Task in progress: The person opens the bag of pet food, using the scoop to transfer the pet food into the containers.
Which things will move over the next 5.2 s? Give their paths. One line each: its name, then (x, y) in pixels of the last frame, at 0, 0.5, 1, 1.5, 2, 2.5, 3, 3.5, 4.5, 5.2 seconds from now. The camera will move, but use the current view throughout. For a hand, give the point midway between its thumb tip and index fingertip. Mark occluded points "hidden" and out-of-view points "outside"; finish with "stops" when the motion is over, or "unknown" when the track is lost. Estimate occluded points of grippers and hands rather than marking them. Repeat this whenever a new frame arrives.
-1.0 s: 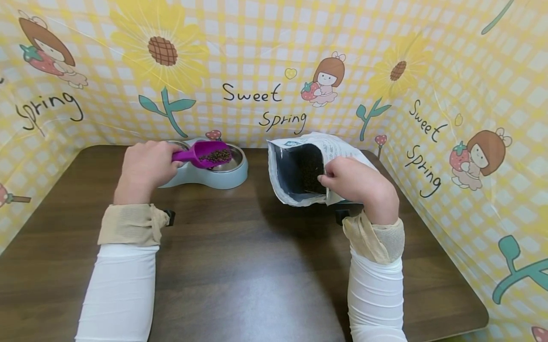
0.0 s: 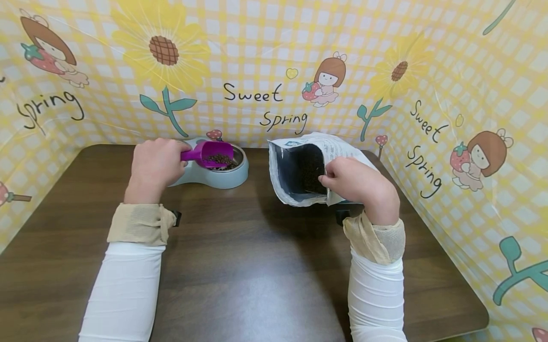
purple plastic scoop: (210, 154) (211, 155) (209, 153) (209, 150) (206, 150) (206, 149) (209, 145) (226, 159) (289, 171) (292, 170)
left hand: (181, 159) (182, 158) (179, 155) (181, 150) (178, 150) (176, 152) (174, 152) (188, 164) (256, 174) (267, 173)

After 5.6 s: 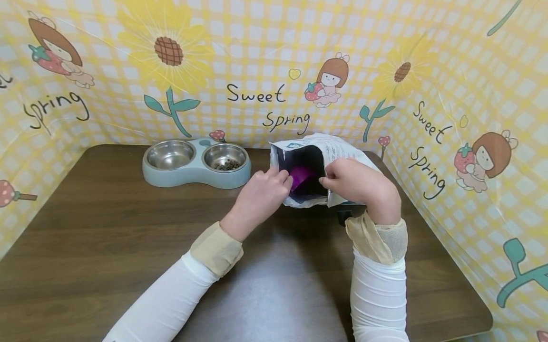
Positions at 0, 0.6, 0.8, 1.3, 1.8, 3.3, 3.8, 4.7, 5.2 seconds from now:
purple plastic scoop: (297, 177) (296, 182) (295, 181) (294, 180) (291, 179) (283, 167) (275, 166) (240, 162) (215, 154)
left hand: (275, 178) (269, 179) (268, 180) (267, 182) (259, 179) (241, 172) (234, 170) (198, 167) (177, 161)

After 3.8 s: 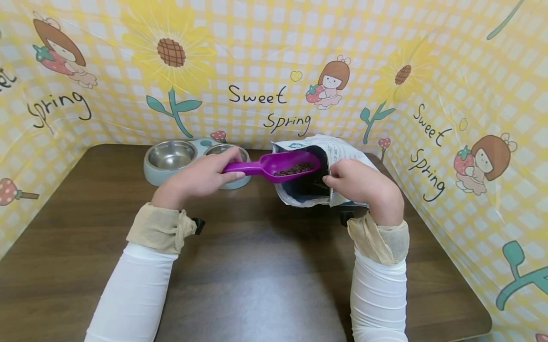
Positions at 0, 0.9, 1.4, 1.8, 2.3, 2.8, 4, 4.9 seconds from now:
purple plastic scoop: (277, 167) (242, 163) (216, 155) (208, 154) (198, 154) (202, 154) (209, 153) (213, 151)
left hand: (235, 171) (200, 168) (179, 162) (172, 160) (163, 160) (168, 158) (180, 157) (184, 151)

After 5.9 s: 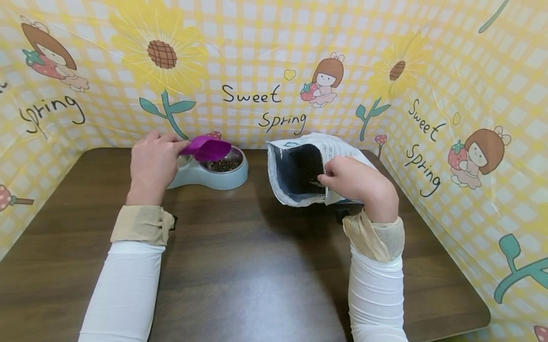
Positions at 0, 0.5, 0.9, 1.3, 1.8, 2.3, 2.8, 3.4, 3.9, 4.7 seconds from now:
purple plastic scoop: (205, 148) (207, 144) (209, 141) (218, 136) (227, 150) (258, 166) (275, 166) (289, 170) (291, 168) (291, 174)
left hand: (175, 147) (173, 148) (175, 147) (178, 143) (186, 155) (219, 166) (239, 166) (255, 168) (265, 169) (270, 177)

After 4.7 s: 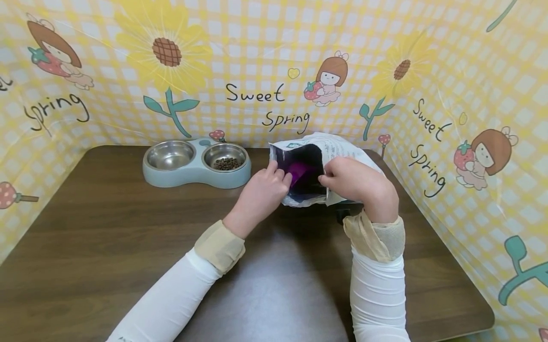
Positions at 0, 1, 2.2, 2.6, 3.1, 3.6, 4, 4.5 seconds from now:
left hand: (274, 176) (273, 181) (266, 180) (260, 178) (258, 181) (251, 180) (244, 178) (240, 177)

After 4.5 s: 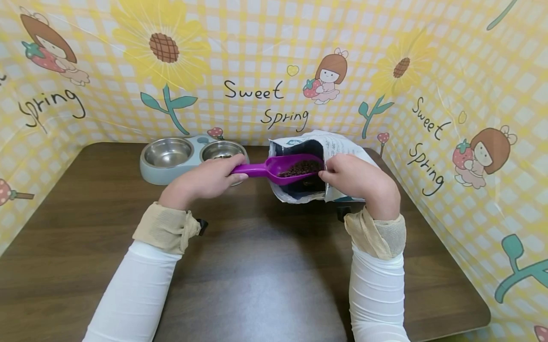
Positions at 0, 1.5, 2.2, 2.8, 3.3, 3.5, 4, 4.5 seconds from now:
purple plastic scoop: (283, 169) (248, 162) (219, 158) (194, 149) (197, 153) (201, 152) (203, 151) (206, 149)
left hand: (238, 174) (203, 169) (178, 166) (153, 158) (157, 159) (162, 158) (167, 156) (172, 153)

